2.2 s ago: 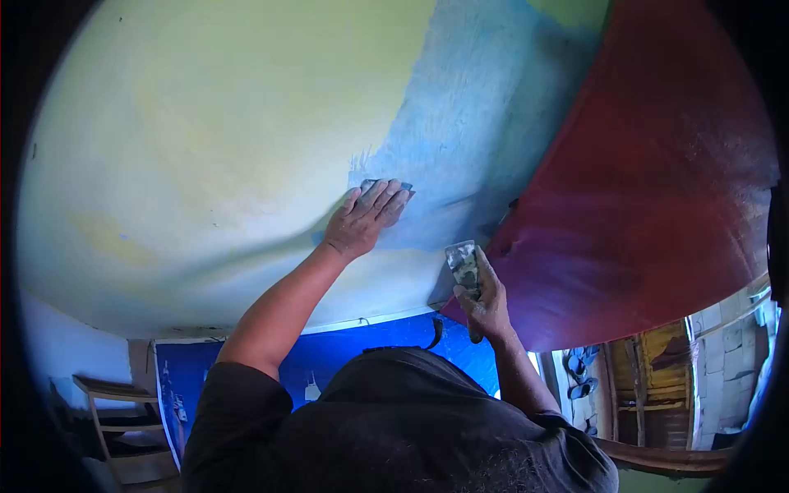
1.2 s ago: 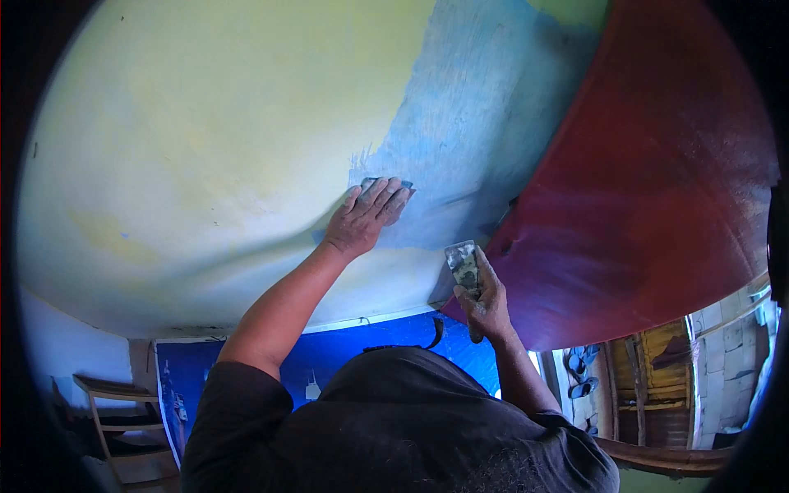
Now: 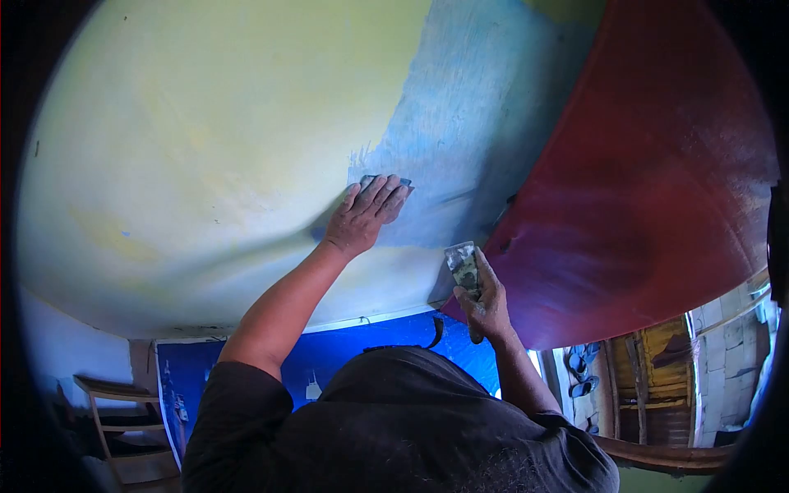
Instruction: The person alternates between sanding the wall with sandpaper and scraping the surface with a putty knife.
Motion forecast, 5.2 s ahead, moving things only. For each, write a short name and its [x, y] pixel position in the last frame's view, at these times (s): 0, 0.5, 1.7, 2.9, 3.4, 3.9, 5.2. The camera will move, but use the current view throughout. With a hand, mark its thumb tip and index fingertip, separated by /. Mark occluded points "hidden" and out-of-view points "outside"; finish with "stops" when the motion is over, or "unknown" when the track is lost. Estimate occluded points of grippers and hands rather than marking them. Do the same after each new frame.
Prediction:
folded sandpaper: [384, 191] [384, 191] [419, 151] [326, 125] [320, 117] stops
putty knife: [467, 285] [467, 286] [469, 278] [459, 174] [434, 159] [427, 148] [424, 147]
right hand: [460, 291]/[477, 250] [461, 293]/[476, 251] [461, 285]/[478, 240] [451, 173]/[478, 115] [420, 148]/[431, 110] [412, 128]/[425, 94] [407, 123]/[425, 92]

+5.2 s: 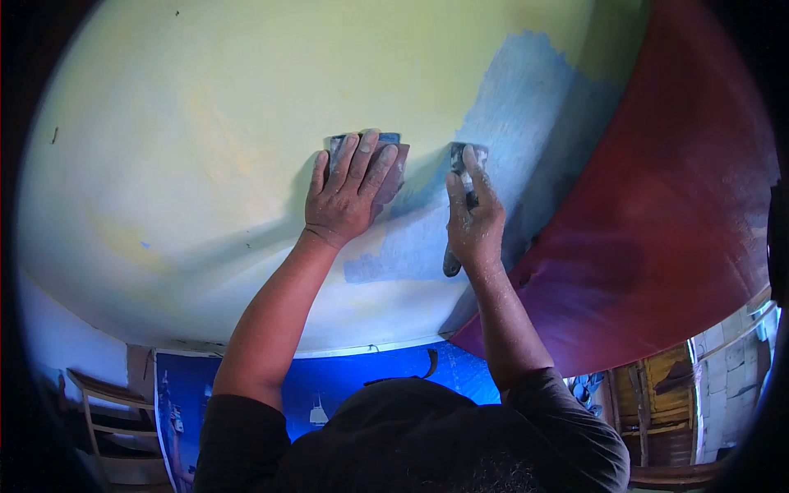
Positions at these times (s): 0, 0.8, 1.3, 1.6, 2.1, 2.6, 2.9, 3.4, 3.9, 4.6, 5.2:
putty knife: [466, 200] [468, 191] [471, 193] [471, 194] [472, 190] [474, 185] [470, 194] [475, 183] [477, 185] [477, 186] [483, 169]
right hand: [453, 177]/[469, 149] [454, 167]/[470, 142] [455, 170]/[469, 145] [455, 170]/[469, 147] [455, 167]/[472, 142] [459, 158]/[475, 133] [456, 168]/[472, 143] [459, 159]/[477, 132] [462, 154]/[480, 129] [464, 153]/[480, 130] [467, 149]/[500, 118]

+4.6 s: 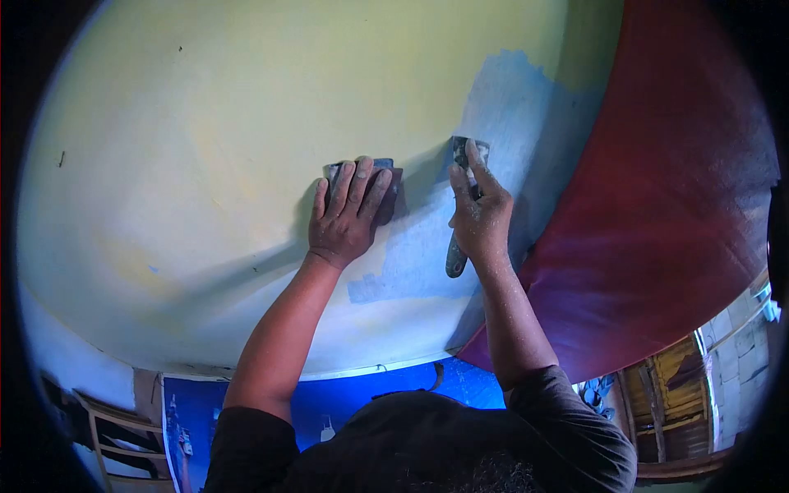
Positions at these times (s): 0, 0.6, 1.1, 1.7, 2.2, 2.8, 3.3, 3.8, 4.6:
folded sandpaper: [365, 187] [367, 189] [364, 190] [364, 192] [360, 167] [354, 98] [347, 100] [347, 99] hidden
putty knife: [469, 198] [473, 182] [487, 280] [472, 299] [499, 270] [508, 162] [487, 168] [485, 160] [484, 162]
left hand: [369, 202]/[384, 173] [371, 203]/[384, 173] [366, 208]/[381, 175] [372, 208]/[380, 176] [363, 183]/[377, 148] [350, 124]/[381, 80] [345, 123]/[375, 81] [346, 124]/[375, 81] unknown
right hand: [454, 169]/[469, 146] [457, 164]/[487, 134] [469, 280]/[473, 260] [450, 299]/[459, 271] [486, 254]/[476, 244] [496, 145]/[518, 105] [470, 140]/[490, 114] [471, 127]/[489, 101] [471, 127]/[489, 100]

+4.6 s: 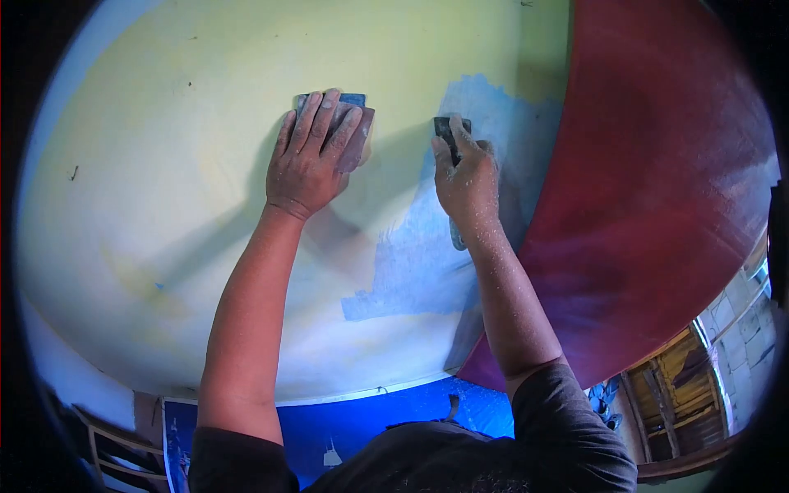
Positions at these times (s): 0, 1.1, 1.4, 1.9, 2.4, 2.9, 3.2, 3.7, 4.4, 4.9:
putty knife: [456, 171] [453, 164] [455, 205] [433, 335] [437, 353] [432, 345] [432, 348] [434, 346] [468, 184] [457, 164]
right hand: [442, 143]/[457, 119] [439, 136]/[457, 113] [433, 190]/[464, 157] [417, 325]/[427, 307] [421, 336]/[420, 326] [424, 323]/[430, 346] [427, 322]/[433, 350] [412, 345]/[431, 351] [461, 175]/[474, 146] [444, 141]/[456, 116]

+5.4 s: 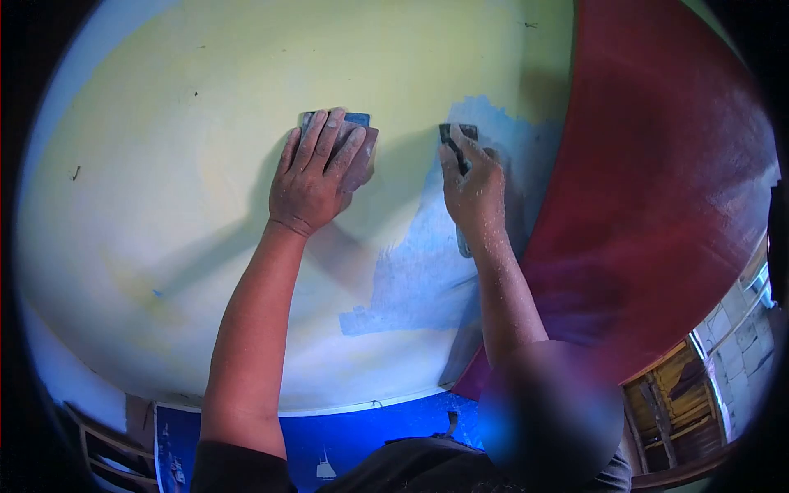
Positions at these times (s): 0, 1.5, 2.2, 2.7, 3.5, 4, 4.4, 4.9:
putty knife: [462, 179] [458, 174] [461, 178] [461, 183] [449, 193] [466, 210] [458, 187] [457, 193]
left hand: [344, 167]/[362, 130] [342, 166]/[360, 131] [343, 165]/[360, 131] [348, 171]/[358, 136] [332, 167]/[344, 132] [332, 167]/[354, 132] stops
right hand: [448, 152]/[456, 131] [447, 145]/[457, 125] [449, 144]/[460, 126] [448, 148]/[453, 130] [433, 160]/[445, 137] [447, 187]/[459, 162] [443, 174]/[454, 140] [444, 171]/[452, 143]

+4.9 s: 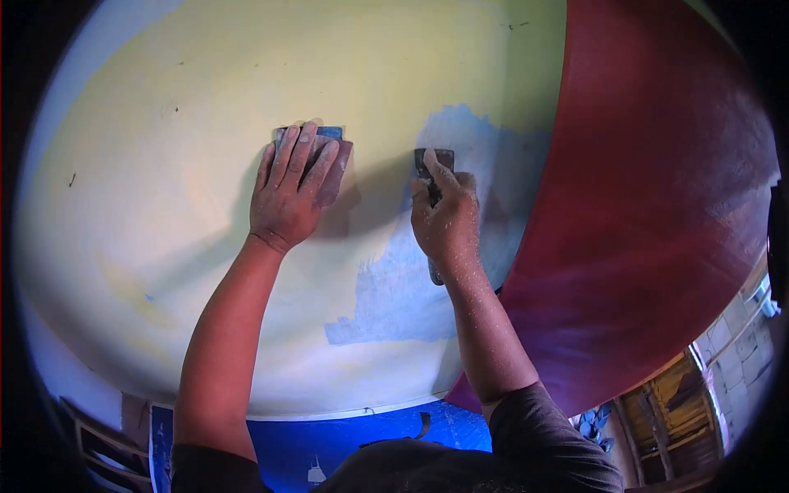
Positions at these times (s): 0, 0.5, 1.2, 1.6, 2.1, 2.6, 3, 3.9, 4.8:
putty knife: [435, 206] [435, 187] [435, 181] [434, 179] [433, 188] [435, 176] [437, 173] [435, 176] [445, 178]
right hand: [422, 183]/[432, 153] [422, 164]/[435, 136] [423, 157]/[435, 129] [424, 154]/[438, 125] [422, 159]/[435, 131] [424, 150]/[437, 123] [428, 146]/[441, 119] [425, 145]/[437, 117] [435, 146]/[449, 119]

